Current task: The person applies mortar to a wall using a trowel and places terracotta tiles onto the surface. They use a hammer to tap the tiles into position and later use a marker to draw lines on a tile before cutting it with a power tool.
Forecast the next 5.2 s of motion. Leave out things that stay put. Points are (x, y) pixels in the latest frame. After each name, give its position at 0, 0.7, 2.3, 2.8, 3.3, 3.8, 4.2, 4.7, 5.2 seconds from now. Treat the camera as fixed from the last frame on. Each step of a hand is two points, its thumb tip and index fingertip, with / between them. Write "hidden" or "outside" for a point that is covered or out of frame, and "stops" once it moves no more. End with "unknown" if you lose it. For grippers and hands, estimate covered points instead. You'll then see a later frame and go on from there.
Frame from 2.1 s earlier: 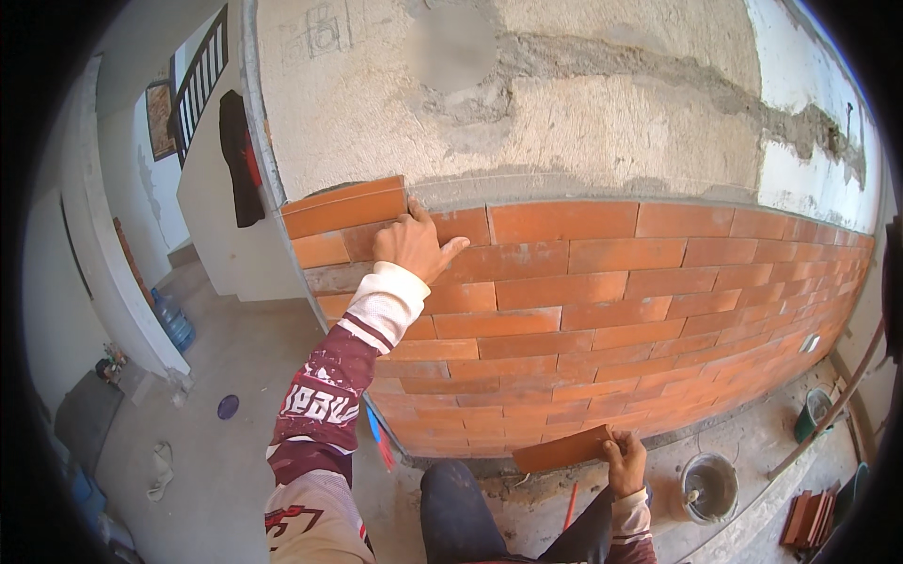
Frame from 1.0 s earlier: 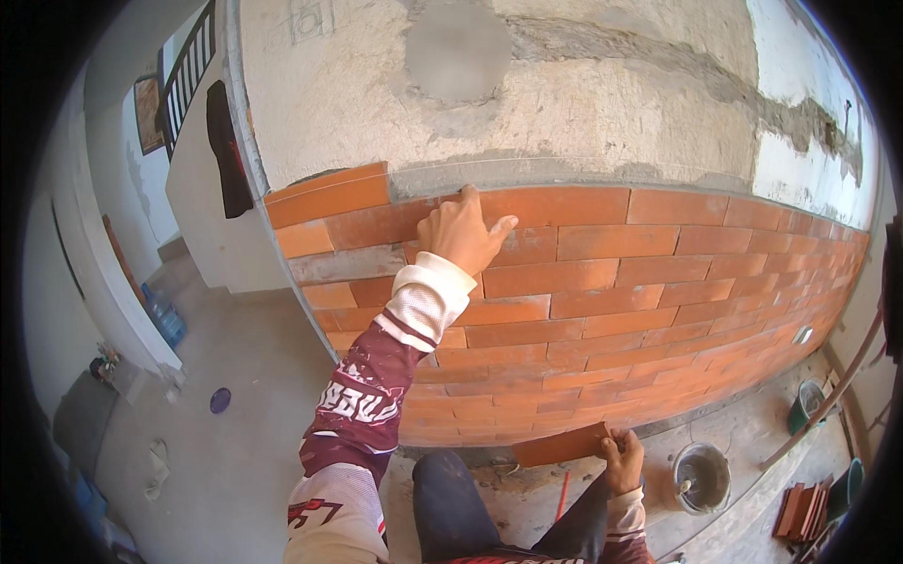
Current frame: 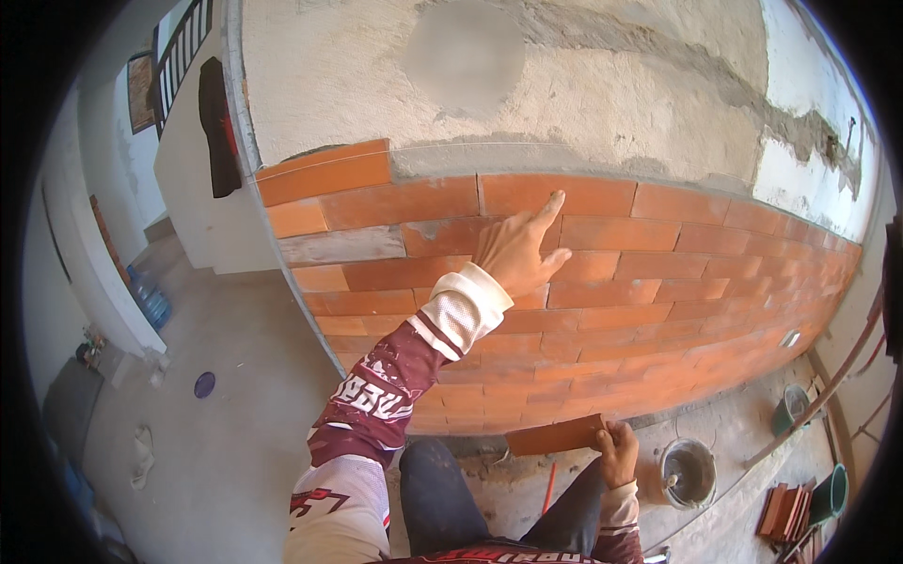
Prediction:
terracotta tile: (556, 436) (598, 345) (481, 169) (482, 156) stops
left hand: (561, 254)/(548, 197) (485, 289)/(472, 287) (403, 195)/(401, 190) (401, 185)/(395, 180) (400, 182)/(394, 179) (400, 182)/(394, 183) (400, 181)/(394, 181) (396, 190)/(393, 182) (397, 192)/(394, 179)
right hand: (601, 433)/(605, 428) (665, 358)/(658, 352) (563, 159)/(569, 158) (566, 155)/(574, 146) stops

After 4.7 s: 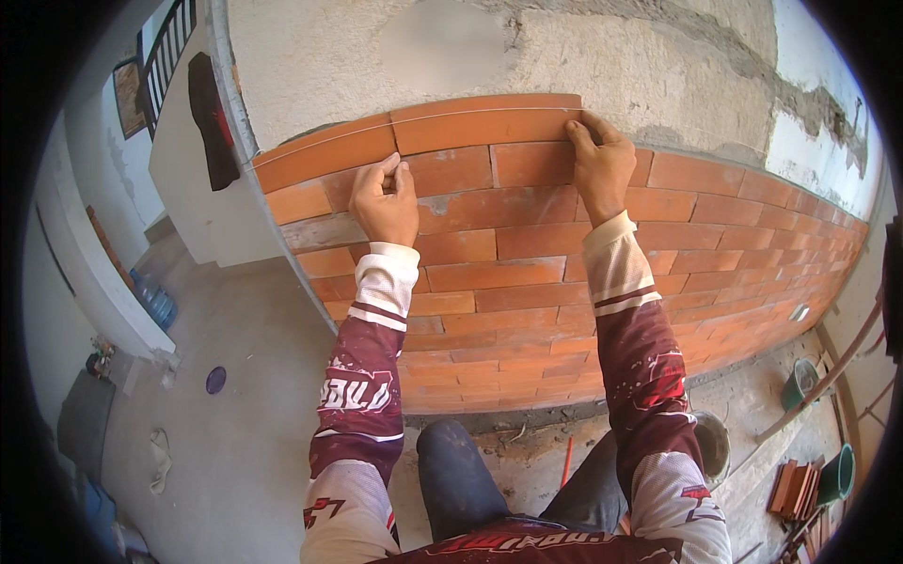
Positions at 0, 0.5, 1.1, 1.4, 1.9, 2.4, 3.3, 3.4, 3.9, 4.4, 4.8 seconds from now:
terracotta tile: (487, 121) (486, 121) (488, 120) (487, 122) (491, 121) (495, 119) (495, 120) (496, 118) (501, 126) (526, 178) (601, 303)
left hand: (403, 165)/(399, 157) (404, 168)/(400, 154) (413, 169)/(404, 155) (456, 151)/(436, 116) (478, 142)/(454, 91) (476, 142)/(453, 95) (471, 144)/(454, 99) (469, 143)/(453, 98) (472, 149)/(461, 89) (497, 203)/(493, 133) (568, 324)/(574, 285)
right hand: (573, 122)/(584, 114) (575, 122)/(584, 114) (575, 121)/(584, 113) (573, 121)/(582, 113) (572, 121)/(580, 116) (572, 120)/(579, 116) (569, 121)/(576, 118) (569, 121)/(572, 117) (581, 129)/(576, 123) (604, 180)/(595, 172) (658, 306)/(652, 296)

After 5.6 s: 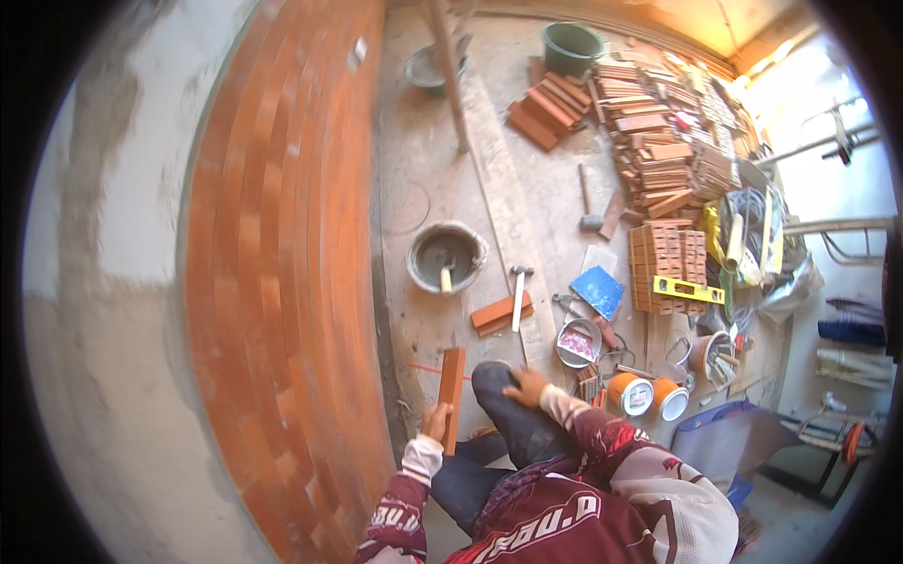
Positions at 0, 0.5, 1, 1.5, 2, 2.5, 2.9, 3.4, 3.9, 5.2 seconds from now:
terracotta tile: (450, 399) (411, 343) (388, 245) (483, 60) (483, 13) outside outside outside outside (707, 52)
left hand: (445, 405)/(448, 412) (408, 348)/(411, 358) (391, 239)/(380, 256) (484, 57)/(465, 73) (488, 9)/(475, 25) outside outside outside outside (704, 48)/(702, 49)
right hand: (502, 385)/(511, 369) (571, 396)/(563, 404) (601, 295)/(604, 299) (603, 216)/(584, 238) (660, 113)/(655, 120) (609, 80)/(612, 94) (574, 11)/(571, 24) outside outside (717, 76)/(718, 81)

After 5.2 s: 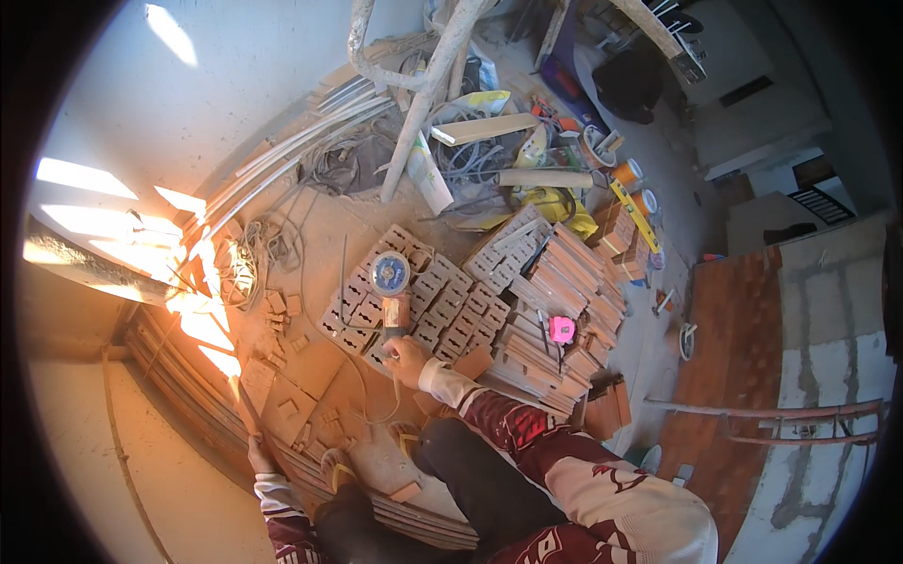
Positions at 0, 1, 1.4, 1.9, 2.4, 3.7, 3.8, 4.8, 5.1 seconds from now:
terracotta tile: (250, 419) (246, 371) (252, 393) (250, 394) (253, 400) (271, 367) (270, 371) (273, 385) (274, 385)
black marker with white cap: (543, 331) (543, 331) (543, 331) (543, 331) hidden (286, 419) (283, 419) (291, 426) (291, 424)
left hand: (255, 432)/(263, 432) (241, 379)/(246, 376) (254, 401)/(257, 395) (245, 403)/(251, 398) (248, 407)/(253, 402) (286, 398)/(280, 398) (286, 400)/(278, 403) (291, 409)/(280, 416) (292, 411)/(279, 411)
right hand: (384, 362)/(387, 352) (408, 400)/(404, 376) (453, 394)/(438, 377) (457, 363)/(441, 353) (542, 321)/(543, 316) (297, 399)/(291, 397) (293, 403)/(287, 402) (298, 412)/(293, 413) (299, 412)/(294, 412)

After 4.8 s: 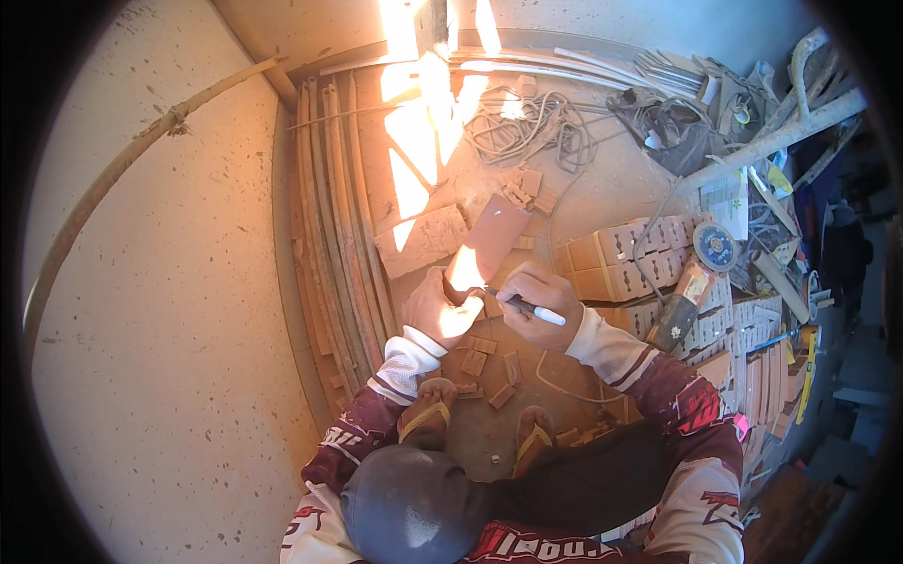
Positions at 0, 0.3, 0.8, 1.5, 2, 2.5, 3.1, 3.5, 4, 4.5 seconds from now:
terracotta tile: (485, 245) (486, 246) (480, 249) (495, 253) (496, 255) (488, 248) (443, 229) (466, 224) (473, 232) (490, 245)
black marker with white cap: (526, 306) (525, 305) (538, 298) (529, 297) (528, 297) (537, 291) (551, 277) (569, 271) (731, 273) (750, 418)
left hand: (480, 293)/(451, 290) (480, 297)/(454, 283) (480, 305)/(453, 282) (475, 305)/(452, 281) (479, 306)/(453, 284) (469, 299)/(446, 274) (434, 252)/(418, 222) (435, 260)/(418, 211) (441, 272)/(440, 233) (463, 268)/(469, 246)
right hand: (510, 302)/(509, 296) (509, 303)/(508, 297) (523, 293)/(522, 288) (509, 302)/(512, 294) (510, 300)/(513, 295) (525, 293)/(526, 290) (545, 277)/(549, 274) (549, 272)/(553, 267) (716, 289)/(718, 271) (742, 417)/(746, 418)

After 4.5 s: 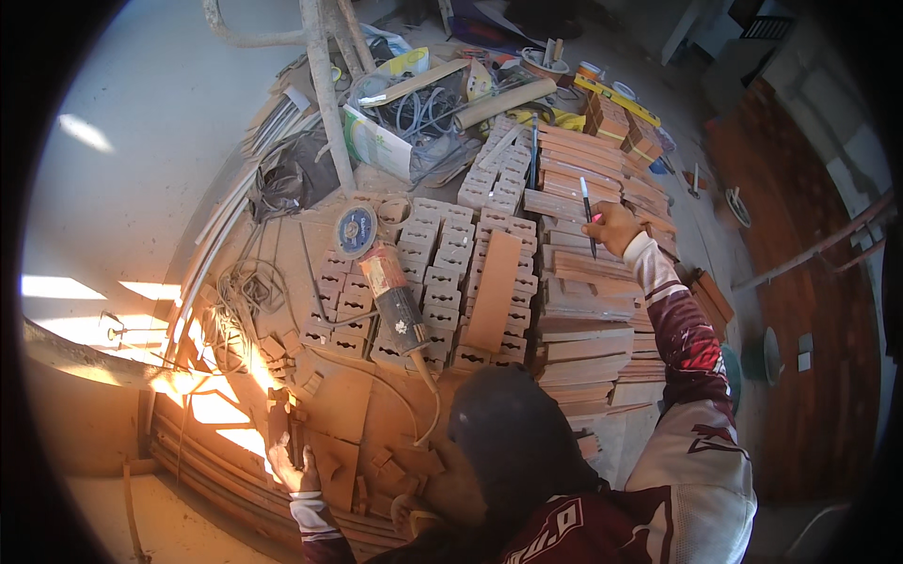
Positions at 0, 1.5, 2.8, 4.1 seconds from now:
black marker with white cap: (588, 217) (491, 215) (456, 222) (450, 233)
left hand: (303, 451)/(286, 440) (340, 463)/(341, 470) (356, 467)/(353, 474) (497, 479)/(502, 436)
right hand: (580, 229)/(588, 220) (507, 222)/(503, 215) (451, 233)/(465, 224) (535, 414)/(504, 408)

